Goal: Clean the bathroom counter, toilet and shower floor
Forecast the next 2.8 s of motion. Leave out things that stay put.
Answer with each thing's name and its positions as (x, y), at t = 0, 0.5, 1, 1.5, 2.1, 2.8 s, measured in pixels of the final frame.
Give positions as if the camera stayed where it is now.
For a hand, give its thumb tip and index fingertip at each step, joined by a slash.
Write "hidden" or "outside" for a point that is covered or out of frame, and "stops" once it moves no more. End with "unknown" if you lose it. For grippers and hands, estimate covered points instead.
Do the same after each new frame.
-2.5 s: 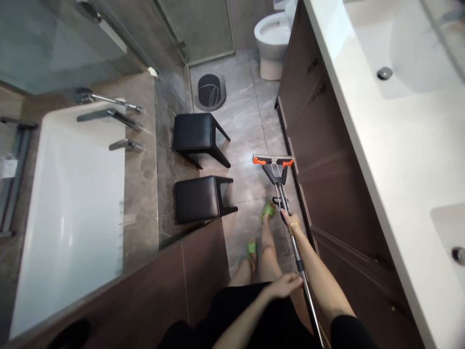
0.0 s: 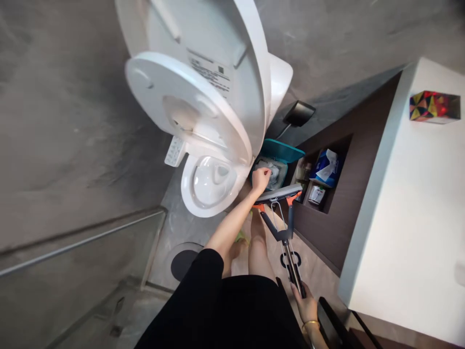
sponge mop with orange and black head: (285, 242) (277, 243) (276, 244) (282, 239) stops
left hand: (270, 169)/(271, 170) (276, 179)/(279, 174) (274, 171)/(274, 173) (269, 172)/(266, 167) (261, 176)/(260, 179) (257, 180)/(258, 182)
right hand: (293, 283)/(297, 282) (285, 279)/(288, 279) (286, 279)/(289, 278) (288, 274)/(291, 275) stops

